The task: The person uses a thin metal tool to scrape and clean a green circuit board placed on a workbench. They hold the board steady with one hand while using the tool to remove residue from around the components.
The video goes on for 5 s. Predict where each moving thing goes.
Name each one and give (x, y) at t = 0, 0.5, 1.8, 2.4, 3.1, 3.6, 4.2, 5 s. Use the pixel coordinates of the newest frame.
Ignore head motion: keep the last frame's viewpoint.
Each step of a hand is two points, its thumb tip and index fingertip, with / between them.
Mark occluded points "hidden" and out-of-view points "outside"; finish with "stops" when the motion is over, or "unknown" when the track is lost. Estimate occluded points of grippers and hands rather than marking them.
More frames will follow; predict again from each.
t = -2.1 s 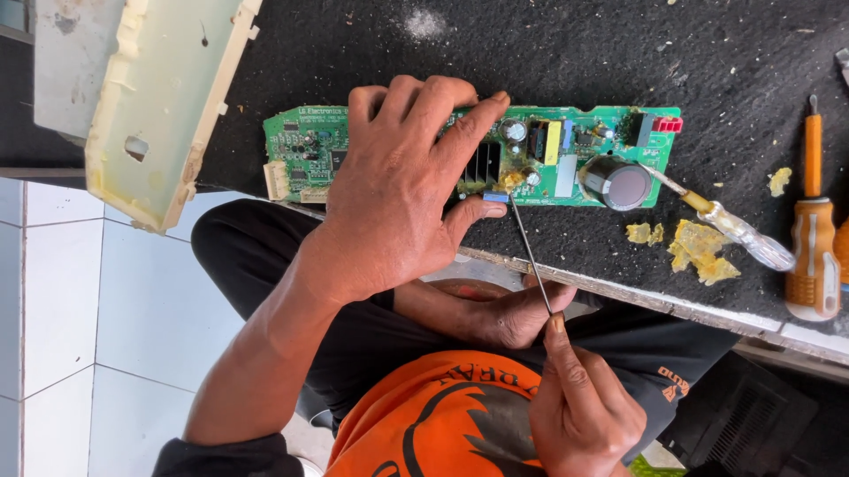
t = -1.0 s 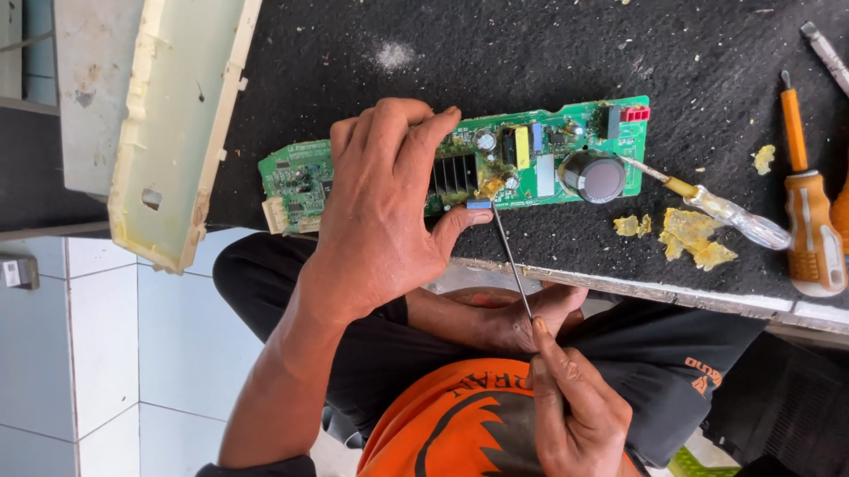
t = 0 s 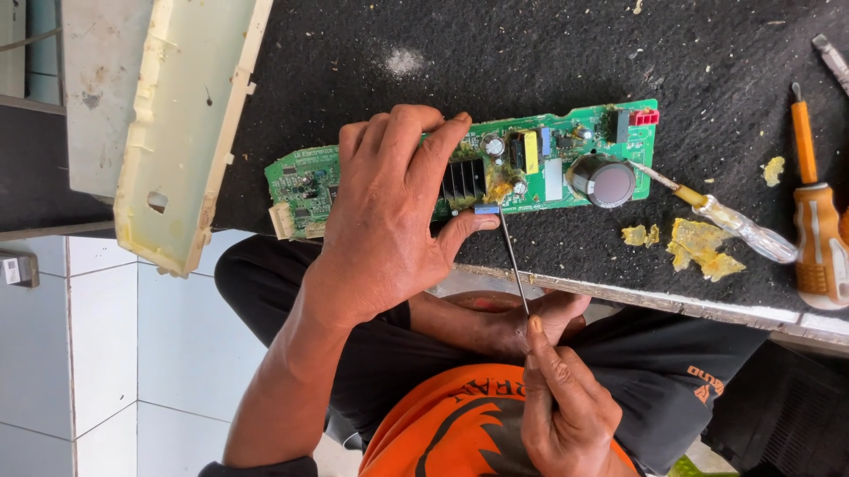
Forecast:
thin metal scraping tool: (517, 276) (516, 274) (524, 266) (524, 265) (527, 265) (562, 261) (569, 261) (555, 294)
right hand: (534, 358)/(534, 327) (533, 354)/(534, 322) (543, 351)/(542, 308) (547, 348)/(545, 305) (559, 348)/(552, 310) (626, 359)/(607, 299) (643, 368)/(616, 302) (605, 409)/(589, 371)

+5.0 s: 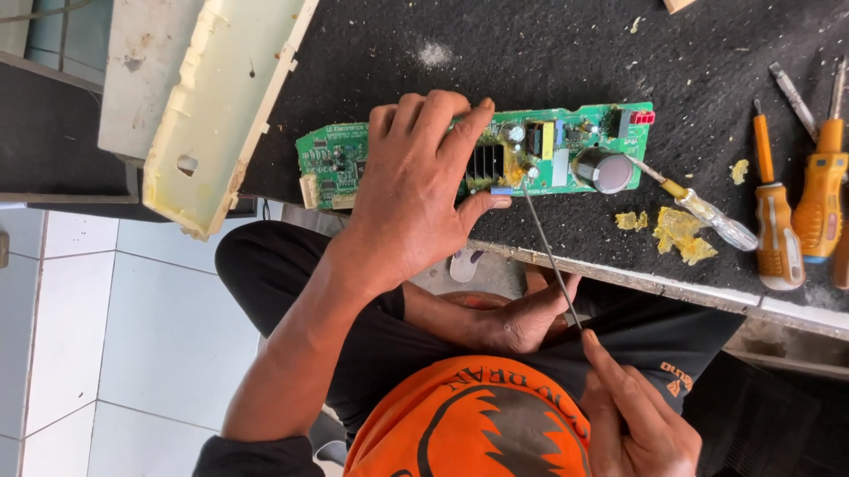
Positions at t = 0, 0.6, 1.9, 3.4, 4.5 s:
green circuit board: (475, 158) (486, 175) (491, 172) (479, 162) (478, 159)
thin metal scraping tool: (556, 268) (567, 276) (547, 270) (531, 257) (537, 254)
left hand: (509, 202)/(487, 108) (524, 211)/(489, 132) (536, 201)/(485, 128) (521, 186)/(467, 117) (520, 184)/(464, 117)
right hand: (599, 370)/(586, 335) (607, 370)/(600, 340) (570, 351)/(571, 325) (540, 343)/(544, 308) (552, 331)/(555, 299)

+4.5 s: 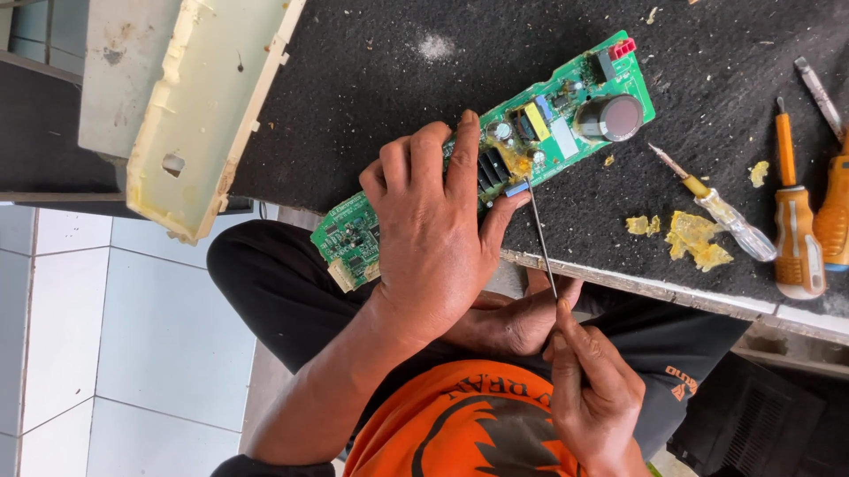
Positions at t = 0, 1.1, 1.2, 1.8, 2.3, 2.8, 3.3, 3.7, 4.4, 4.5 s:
green circuit board: (486, 163) (485, 164) (486, 163) (488, 163) (482, 177) (485, 166) (449, 126) (482, 176) (473, 164) (473, 165)
thin metal scraping tool: (545, 260) (548, 257) (546, 256) (547, 255) (564, 267) (576, 251) (780, 136) (832, 129) (569, 321) (568, 304)
left hand: (530, 189)/(471, 117) (530, 192)/(475, 120) (531, 191)/(472, 118) (531, 194)/(475, 117) (525, 216)/(492, 128) (525, 195)/(484, 114) (490, 161)/(452, 89) (497, 219)/(504, 148) (521, 224)/(514, 137) (528, 218)/(510, 139)
right hand: (560, 340)/(564, 308) (568, 344)/(569, 307) (562, 341)/(566, 306) (566, 336)/(569, 303) (604, 362)/(596, 327) (634, 341)/(615, 305) (669, 253)/(794, 221) (765, 201)/(842, 170) (626, 407)/(601, 371) (621, 395)/(601, 361)

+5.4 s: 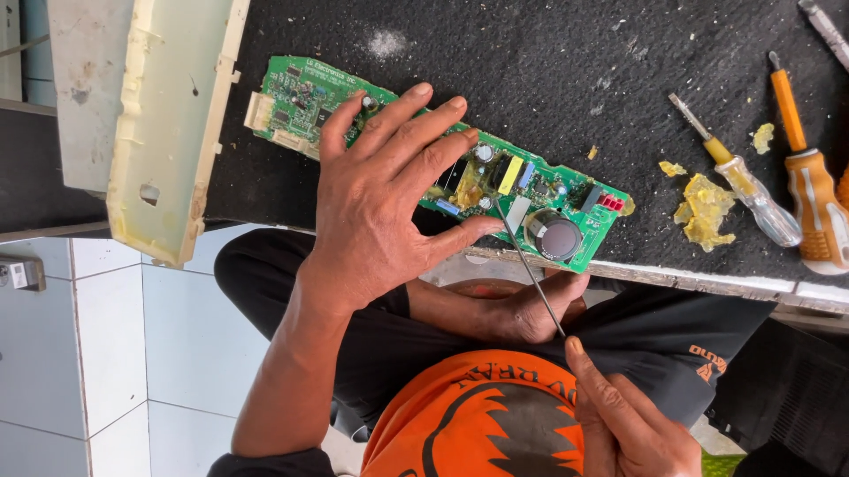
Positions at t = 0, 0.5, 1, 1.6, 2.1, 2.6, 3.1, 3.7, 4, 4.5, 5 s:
right hand: (586, 383)/(574, 343) (574, 375)/(569, 333) (578, 378)/(572, 342) (554, 367)/(552, 339) (600, 377)/(578, 347) (621, 386)/(579, 347) (626, 381)/(575, 334) (614, 370)/(573, 334) (583, 364)/(572, 336) (587, 361)/(578, 331) (604, 386)/(587, 348)

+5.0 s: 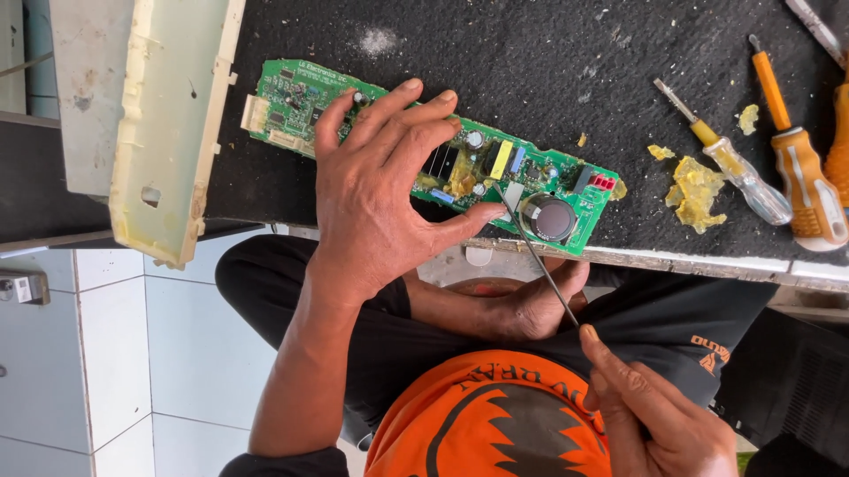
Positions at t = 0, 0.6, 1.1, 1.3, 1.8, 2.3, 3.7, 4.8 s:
right hand: (605, 370)/(586, 333) (587, 365)/(581, 320) (581, 351)/(573, 321) (600, 353)/(570, 322) (596, 352)/(565, 322) (602, 349)/(570, 320) (600, 339)/(584, 316) (636, 366)/(605, 340)

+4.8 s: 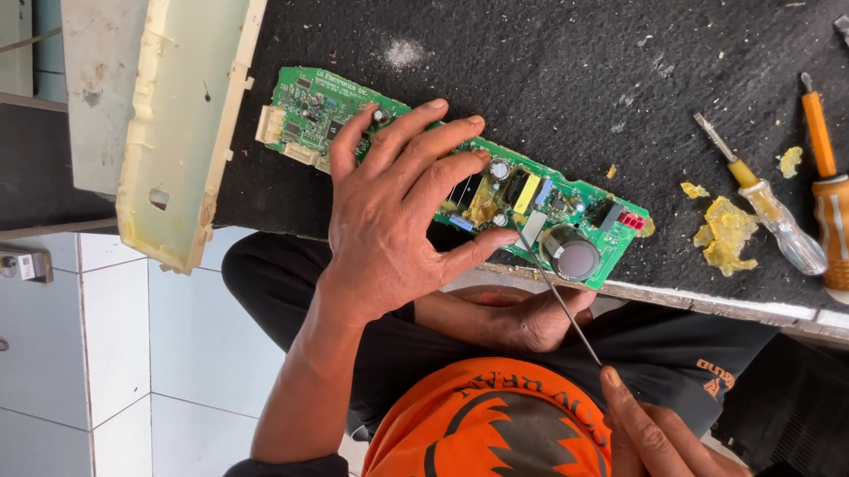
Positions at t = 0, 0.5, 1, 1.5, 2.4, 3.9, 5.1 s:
green circuit board: (451, 178) (451, 176) (454, 176) (455, 177) (452, 177) (428, 168) (426, 168)
thin metal scraping tool: (562, 303) (559, 298) (557, 298) (556, 291) (557, 297) (612, 310) (573, 294)
left hand: (522, 225)/(483, 165) (523, 222)/(483, 165) (526, 223)/(483, 171) (529, 226)/(483, 171) (524, 227)/(481, 169) (506, 220)/(473, 168) (503, 226)/(469, 170)
right hand: (646, 401)/(616, 373) (644, 396)/(610, 367) (641, 389)/(614, 360) (609, 375)/(607, 350) (623, 386)/(601, 359) outside/(667, 380) (617, 389)/(604, 355)

